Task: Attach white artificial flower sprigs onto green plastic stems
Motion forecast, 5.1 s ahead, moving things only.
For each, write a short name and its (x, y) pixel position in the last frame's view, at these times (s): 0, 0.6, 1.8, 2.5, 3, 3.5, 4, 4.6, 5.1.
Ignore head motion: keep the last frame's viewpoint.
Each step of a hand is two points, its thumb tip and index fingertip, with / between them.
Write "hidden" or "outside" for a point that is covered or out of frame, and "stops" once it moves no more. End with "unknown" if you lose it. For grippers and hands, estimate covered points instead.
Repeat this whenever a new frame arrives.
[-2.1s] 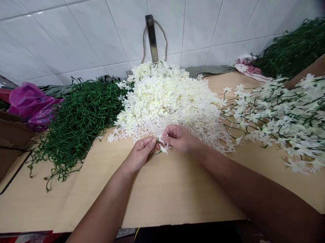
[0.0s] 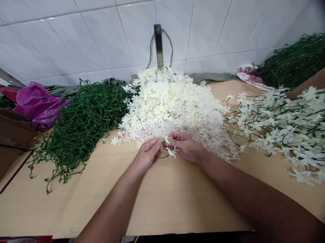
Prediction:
white artificial flower: hidden hidden hidden hidden hidden hidden hidden (175, 128) (191, 131)
left hand: (165, 140)/(162, 151) (167, 142)/(164, 151) (169, 146)/(166, 148) (171, 146)/(168, 150) (171, 147)/(171, 151) (169, 138)/(169, 139) (174, 118)/(172, 118) (177, 129)/(171, 128) (191, 135)/(184, 132)
right hand: (167, 140)/(170, 141) (165, 143)/(168, 143) (274, 113)/(269, 112) (179, 133)/(181, 127) (216, 142)/(218, 141) (207, 125)/(207, 127) (208, 124)/(208, 127) (206, 125)/(201, 127) (199, 131)/(201, 131)

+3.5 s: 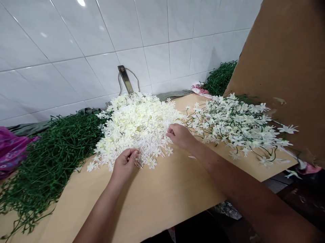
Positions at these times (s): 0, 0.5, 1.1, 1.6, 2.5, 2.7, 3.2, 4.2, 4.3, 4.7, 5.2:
white artificial flower: hidden hidden (141, 141) (150, 141) (151, 143) (152, 142) (153, 142) (149, 145) (150, 145) stops
left hand: (139, 151)/(140, 152) (143, 133)/(143, 133) (141, 142)/(138, 143) (149, 144)/(146, 143) (151, 144)/(150, 146) (153, 145)/(151, 146) (153, 144)/(152, 145) (151, 146)/(150, 148) (152, 146)/(150, 148) (155, 146)/(152, 150) (154, 146)/(151, 146)
right hand: (168, 134)/(169, 135) (168, 133)/(168, 135) (167, 133)/(165, 136) (157, 139)/(160, 139) (155, 141)/(156, 143) (155, 141)/(158, 144) (155, 140)/(158, 144) (153, 145)/(154, 146) (154, 145)/(155, 146) (153, 147)/(156, 148) (153, 147)/(158, 145)

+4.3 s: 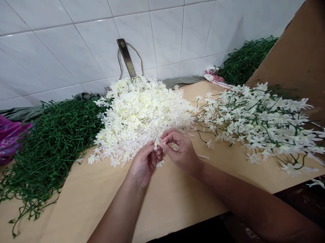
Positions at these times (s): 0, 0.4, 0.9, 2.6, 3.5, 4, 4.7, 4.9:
white artificial flower: (157, 144) (157, 145) (159, 143) (166, 142) (163, 148) (161, 149) (158, 154) (157, 155)
green forked plastic stem: hidden hidden hidden outside (150, 176) (149, 175) (146, 177) (147, 177)
left hand: (159, 146)/(157, 148) (162, 146)/(159, 150) (161, 146)/(158, 145) (2, 104)/(15, 102) (163, 153)/(166, 158) (159, 152)/(160, 161) (161, 154)/(156, 163) (162, 154)/(155, 163)
right hand: (162, 145)/(163, 146) (161, 148)/(164, 149) (161, 147)/(166, 145) (164, 144)/(167, 144) (162, 147)/(165, 149) (160, 149)/(164, 149) (157, 157)/(163, 154) (156, 157)/(163, 154)

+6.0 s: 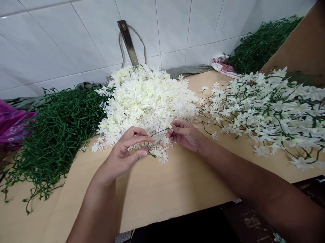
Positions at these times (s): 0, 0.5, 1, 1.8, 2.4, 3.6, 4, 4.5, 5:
white artificial flower: (171, 127) (142, 135) (138, 186) (134, 206) (138, 201) (144, 196) (152, 190) (162, 186) (164, 178)
green forked plastic stem: (151, 137) (124, 141) (129, 177) (132, 193) (135, 191) (139, 186) (142, 181) (147, 175) (148, 170)
white artificial flower: hidden hidden hidden (159, 155) (158, 150) (156, 144) stops
left hand: (148, 149)/(154, 143) (111, 128)/(113, 131) (142, 168)/(148, 157) (160, 155)/(155, 160) (157, 151)/(154, 156) (156, 149)/(155, 152) (156, 149)/(155, 147) (153, 146)/(156, 148) (154, 145)/(153, 147)
right hand: (169, 127)/(173, 128) (166, 149)/(166, 148) (169, 137)/(169, 141) (166, 151)/(165, 155) (164, 150)/(163, 153) (158, 147)/(160, 149) (159, 146)/(162, 144) (157, 147)/(160, 142) (158, 147)/(161, 146)

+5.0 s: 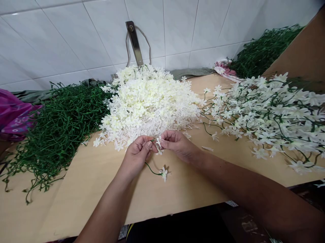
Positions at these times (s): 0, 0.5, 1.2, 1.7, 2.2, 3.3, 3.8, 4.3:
white artificial flower: (165, 173) (165, 177) (162, 181) (159, 182) (159, 182) (157, 174) (164, 171) (166, 168)
green forked plastic stem: (149, 165) (149, 169) (149, 172) (146, 173) (146, 175) (145, 168) (148, 167) (151, 168)
white artificial flower: (159, 142) (159, 142) (159, 145) (158, 148) (157, 152) (158, 143) (158, 144) (154, 152)
left hand: (156, 141)/(155, 143) (159, 144)/(156, 150) (159, 146)/(157, 156) (158, 149)/(153, 160) (159, 150)/(152, 162) (157, 145)/(156, 154) (160, 145)/(154, 156) (158, 149)/(153, 158)
right hand: (160, 142)/(163, 142) (160, 143)/(163, 144) (159, 146)/(164, 145) (156, 151)/(163, 148) (154, 155)/(161, 151) (158, 144)/(160, 144) (160, 144)/(163, 146) (155, 151)/(159, 148)

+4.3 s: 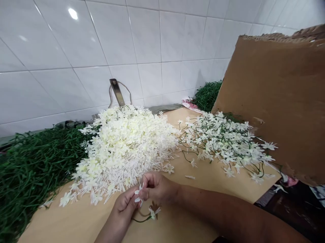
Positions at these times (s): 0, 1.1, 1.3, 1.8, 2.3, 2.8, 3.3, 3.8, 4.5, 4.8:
white artificial flower: hidden hidden hidden hidden hidden (118, 158) (138, 167) (139, 168) (141, 166) (139, 168)
left hand: (143, 191)/(140, 204) (137, 184)/(138, 195) (137, 183)/(139, 193) (126, 178)/(130, 183) (126, 150)/(126, 146) (118, 157)/(118, 156) (139, 169)/(138, 164) (140, 170)/(139, 163) (138, 168)/(137, 165) (139, 169)/(137, 169)
right hand: (140, 195)/(145, 189) (159, 135)/(163, 133) (162, 133)/(166, 134) (158, 138)/(160, 138) (154, 151)/(154, 149) (143, 166)/(144, 168) (141, 169)/(143, 171) (143, 169)/(144, 170) (142, 166)/(143, 167) (138, 169)/(142, 165)

